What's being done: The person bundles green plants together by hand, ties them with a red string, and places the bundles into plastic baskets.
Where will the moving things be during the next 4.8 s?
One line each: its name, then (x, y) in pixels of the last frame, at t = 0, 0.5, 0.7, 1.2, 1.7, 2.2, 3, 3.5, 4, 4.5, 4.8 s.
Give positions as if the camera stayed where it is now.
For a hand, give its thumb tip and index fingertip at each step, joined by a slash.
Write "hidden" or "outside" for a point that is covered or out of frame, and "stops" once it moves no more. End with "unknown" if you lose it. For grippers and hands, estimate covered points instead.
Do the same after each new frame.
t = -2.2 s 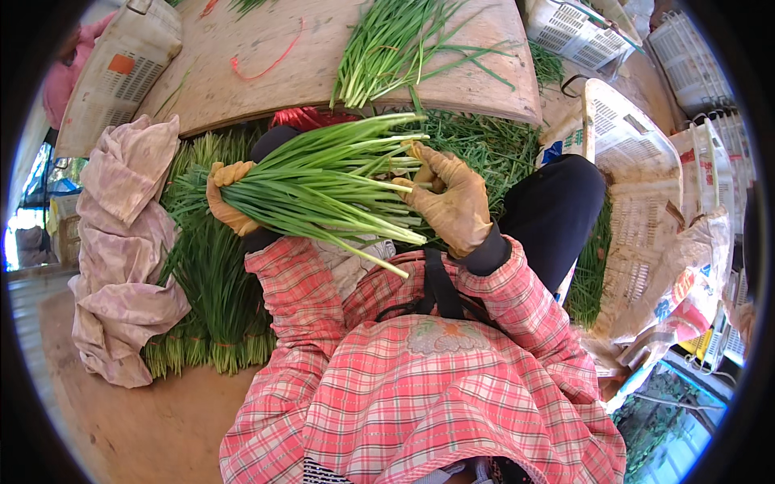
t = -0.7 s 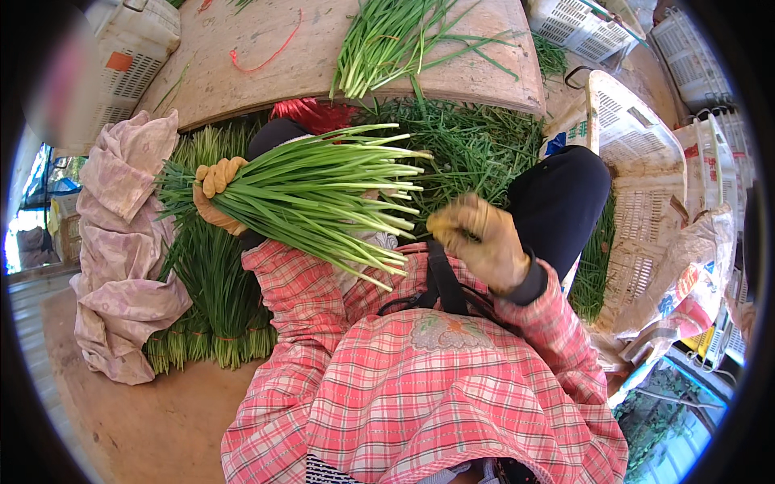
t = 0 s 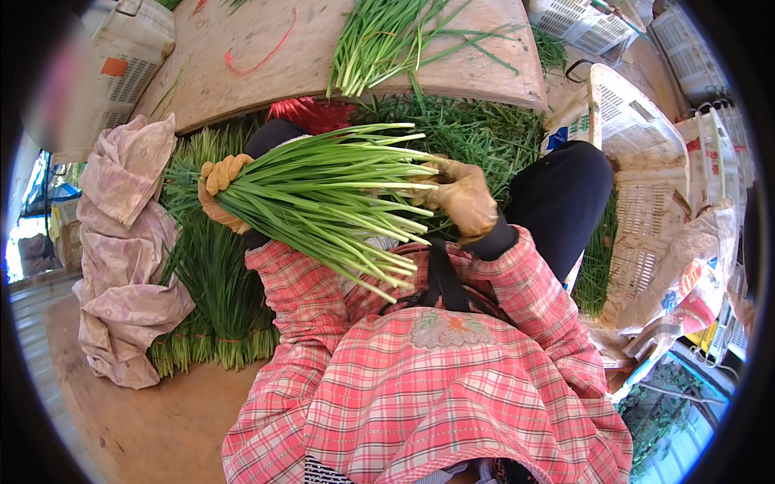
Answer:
bunch of green chives: (309, 194) (313, 182) (310, 195) (306, 189) (291, 194) (290, 198) (279, 200) (288, 214) (291, 212) (281, 230) (279, 229)
left hand: (201, 178)/(206, 185) (207, 173)/(210, 179) (204, 176)/(208, 180) (202, 177)/(207, 186) (190, 200)/(196, 202) (189, 202)/(196, 205) (184, 205)/(190, 215) (191, 199)/(196, 203) (188, 201)/(190, 197) (170, 228)/(173, 219) (165, 226)/(171, 217)
right hand: (414, 190)/(412, 171) (397, 184)/(396, 165) (427, 182)/(419, 175) (406, 183)/(402, 182) (464, 194)/(468, 187) (472, 178)/(479, 170) (476, 198)/(477, 183) (386, 264)/(388, 246) (384, 205)/(394, 200) (470, 195)/(477, 189) (394, 214)/(408, 201)

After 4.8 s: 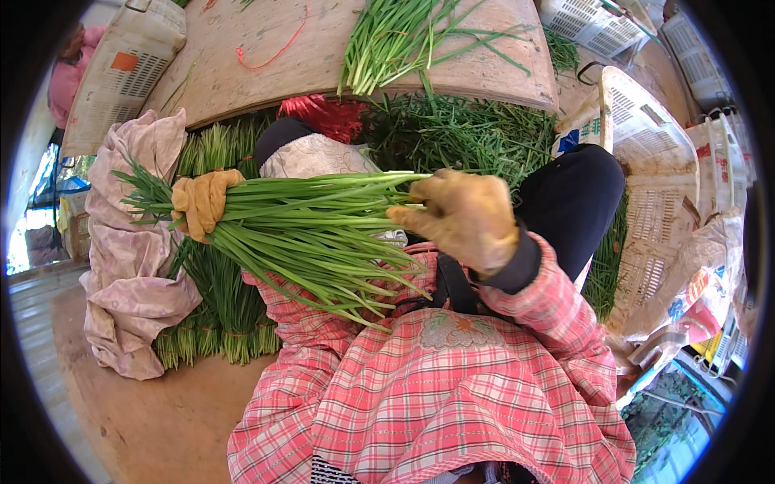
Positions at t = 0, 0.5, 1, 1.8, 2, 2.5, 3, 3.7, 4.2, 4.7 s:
bunch of green chives: (288, 226) (293, 224) (294, 228) (290, 220) (294, 219) (300, 205) (304, 202) (285, 218) (293, 195) (302, 190)
left hand: (175, 220)/(181, 212) (177, 217)/(184, 208) (170, 211)/(174, 207) (185, 209)/(190, 213) (189, 205)/(194, 212) (202, 186)/(206, 186) (202, 183)/(206, 184) (174, 210)/(182, 222) (195, 180)/(201, 185) (207, 170)/(212, 176)
right hand: (404, 214)/(419, 201) (405, 297)/(407, 285) (421, 193)/(408, 180) (376, 205)/(380, 173) (377, 195)/(383, 166) (383, 186)/(399, 148) (434, 175)/(440, 140) (418, 190)/(413, 199) (365, 221)/(362, 196) (374, 210)/(373, 190)

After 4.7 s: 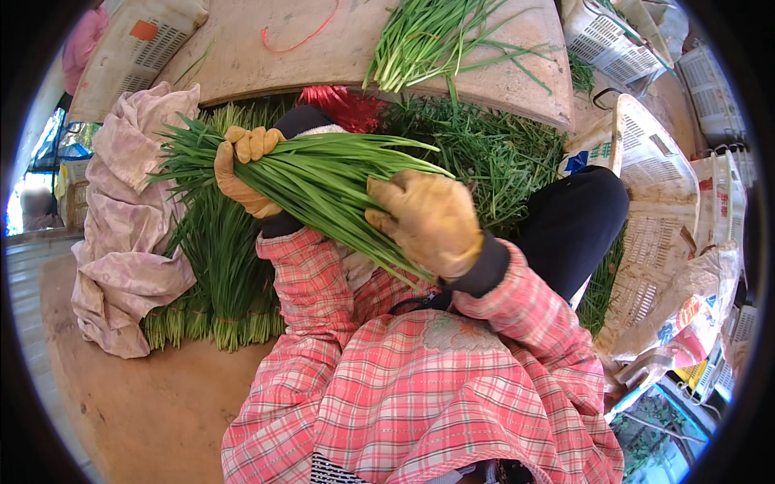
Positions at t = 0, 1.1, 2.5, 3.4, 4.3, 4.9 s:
bunch of green chives: (317, 179) (335, 181) (522, 120) (517, 140) (430, 105) (358, 133)
left hand: (221, 147)/(226, 154) (235, 127)/(242, 132) (480, 204)/(487, 192) (468, 251)/(480, 217) (414, 251)/(425, 198) (348, 279)/(358, 223)
right hand: (390, 207)/(391, 187) (426, 206)/(425, 194) (516, 137)/(496, 127) (485, 204)/(482, 181) (475, 229)/(468, 200) (560, 156)/(559, 140)

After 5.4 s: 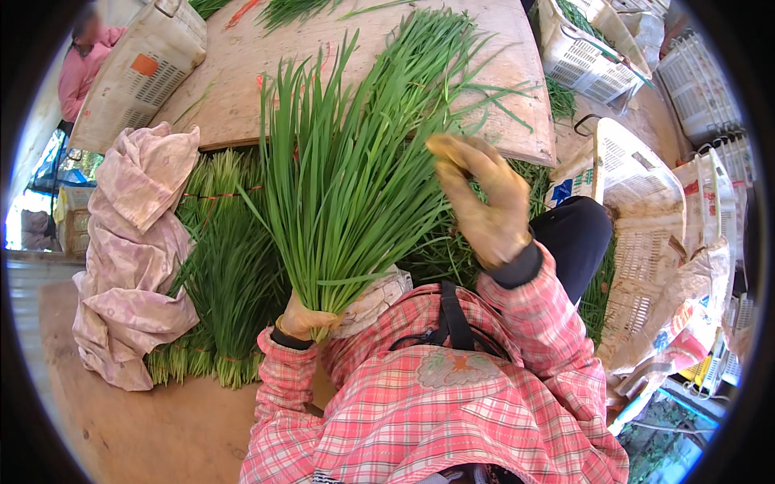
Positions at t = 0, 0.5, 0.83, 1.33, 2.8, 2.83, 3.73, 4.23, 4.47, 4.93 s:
bunch of green chives: (339, 194) (340, 201) (339, 201) (341, 200) (384, 218) (384, 226) (365, 249) (354, 245) (358, 247) (367, 246)
left hand: (337, 317)/(341, 268) (333, 317)/(344, 273) (338, 315)/(346, 276) (336, 314)/(345, 273) (310, 296)/(302, 255) (305, 295)/(299, 253) (268, 292)/(264, 275) (277, 290)/(271, 273) stops
right hand: (442, 170)/(441, 137) (476, 150)/(458, 145) (398, 197)/(392, 192) (381, 218)/(380, 221) (513, 203)/(514, 184) (519, 199)/(520, 183) (511, 204)/(508, 194) (396, 222)/(398, 210) (402, 178)/(401, 165) (452, 148)/(446, 155)

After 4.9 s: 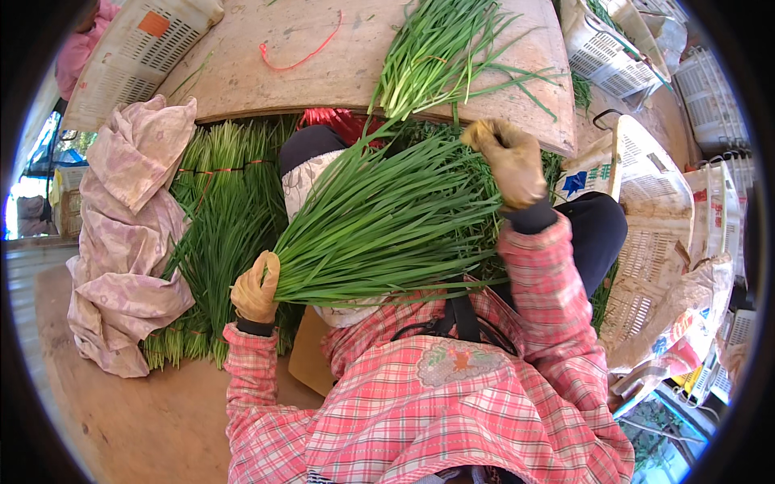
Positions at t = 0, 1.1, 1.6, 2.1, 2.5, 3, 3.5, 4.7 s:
bunch of green chives: (373, 227) (365, 228) (364, 228) (362, 231) (367, 227) (357, 251) outside (313, 53)
left hand: (271, 270)/(272, 255) (274, 268)/(272, 253) (274, 268)/(273, 251) (278, 268)/(272, 251) (283, 269)/(269, 248) (235, 270)/(248, 250) (221, 28)/(225, 14) (286, 72)/(281, 73)
right hand: (473, 130)/(466, 137) (428, 130)/(420, 132) (407, 103)/(401, 103) (417, 134)/(412, 139) (441, 202)/(439, 187) (519, 173)/(515, 166) (491, 203)/(484, 206) (434, 193)/(430, 186)

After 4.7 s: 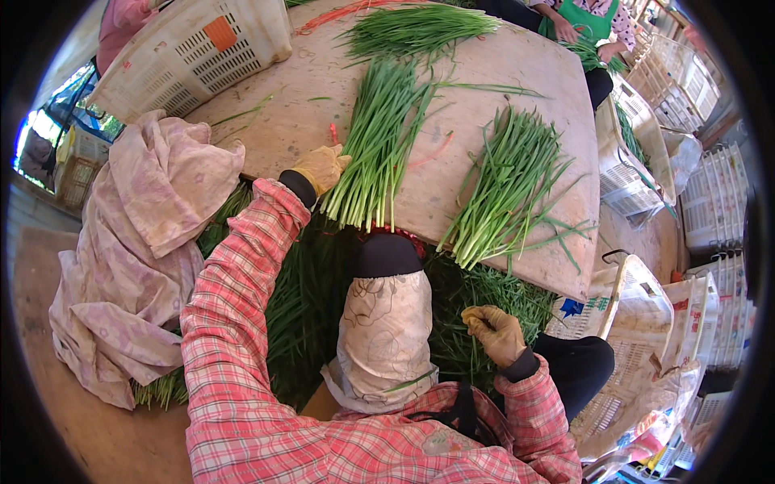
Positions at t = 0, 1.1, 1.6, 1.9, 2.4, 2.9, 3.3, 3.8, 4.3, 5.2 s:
bunch of green chives: (506, 188) (506, 188) (519, 185) (517, 216) (522, 293) (539, 318) (646, 203) (575, 168) (410, 306) (436, 338)
left hand: (350, 158)/(341, 153) (371, 192)/(365, 171) (488, 237)/(490, 214) (474, 270)/(474, 240) (501, 368)/(498, 347) (537, 335)/(538, 313) (638, 297)/(656, 245) (611, 257)/(608, 228) (336, 247)/(344, 257) (390, 267)/(412, 275)
right hand: (469, 323)/(465, 314) (510, 298)/(507, 291) (474, 230)/(487, 220) (483, 279)/(483, 260) (507, 313)/(496, 300) (518, 332)/(517, 318) (617, 275)/(634, 224) (544, 269)/(568, 244) (522, 375)/(521, 370) (527, 363)/(522, 354)

